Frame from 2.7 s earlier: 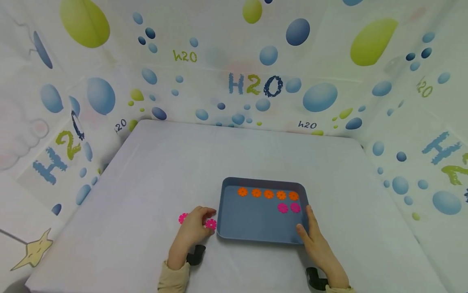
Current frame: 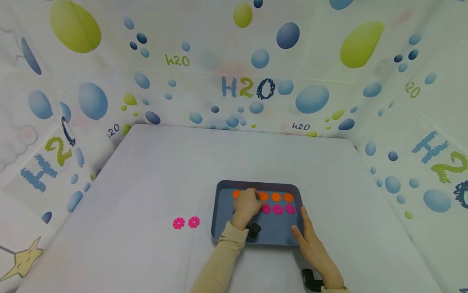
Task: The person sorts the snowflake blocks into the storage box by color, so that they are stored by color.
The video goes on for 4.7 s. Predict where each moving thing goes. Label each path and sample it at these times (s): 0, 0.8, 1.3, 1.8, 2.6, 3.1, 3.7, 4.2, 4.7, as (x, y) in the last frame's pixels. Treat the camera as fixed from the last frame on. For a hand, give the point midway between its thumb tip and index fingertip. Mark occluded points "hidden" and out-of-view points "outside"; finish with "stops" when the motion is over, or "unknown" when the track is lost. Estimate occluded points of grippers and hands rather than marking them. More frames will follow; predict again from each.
pink snowflake block: (194, 222) (194, 222) (194, 222) (193, 223) (195, 212) (229, 191) (252, 199) (252, 205) (252, 205)
left hand: (256, 199) (219, 181) (191, 209) (188, 220) (190, 205) (223, 188) (244, 195) (243, 200) (236, 190)

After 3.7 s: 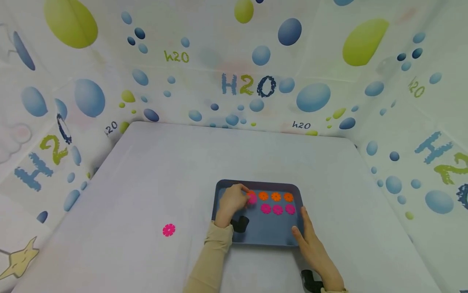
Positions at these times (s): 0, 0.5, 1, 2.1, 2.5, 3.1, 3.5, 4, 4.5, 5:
pink snowflake block: (169, 230) (169, 230) (169, 230) (169, 230) (166, 232) (186, 209) (215, 191) (237, 200) (237, 206) (238, 205)
left hand: (244, 195) (243, 200) (236, 190) (164, 227) (162, 234) (183, 208) (209, 188) (230, 191) stops

